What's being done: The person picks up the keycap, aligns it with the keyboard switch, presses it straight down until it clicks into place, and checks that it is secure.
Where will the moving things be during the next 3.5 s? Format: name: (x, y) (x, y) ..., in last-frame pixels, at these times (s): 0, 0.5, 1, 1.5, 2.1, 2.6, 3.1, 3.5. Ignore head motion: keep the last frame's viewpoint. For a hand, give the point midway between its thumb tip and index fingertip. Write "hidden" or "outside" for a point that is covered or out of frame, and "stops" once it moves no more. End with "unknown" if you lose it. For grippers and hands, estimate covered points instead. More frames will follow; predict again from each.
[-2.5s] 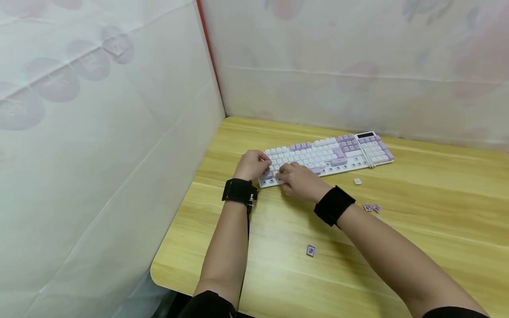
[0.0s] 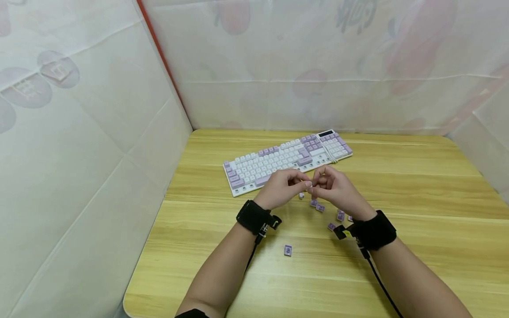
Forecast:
small white keycap: (310, 185) (310, 182) (310, 184) (309, 185) (311, 188) (309, 191) (297, 183) hidden
left hand: (316, 185) (314, 184) (317, 184) (318, 189) (319, 192) (317, 193) (306, 186) (299, 182)
right hand: (317, 185) (317, 183) (318, 181) (319, 183) (320, 186) (318, 187) (305, 183) (297, 179)

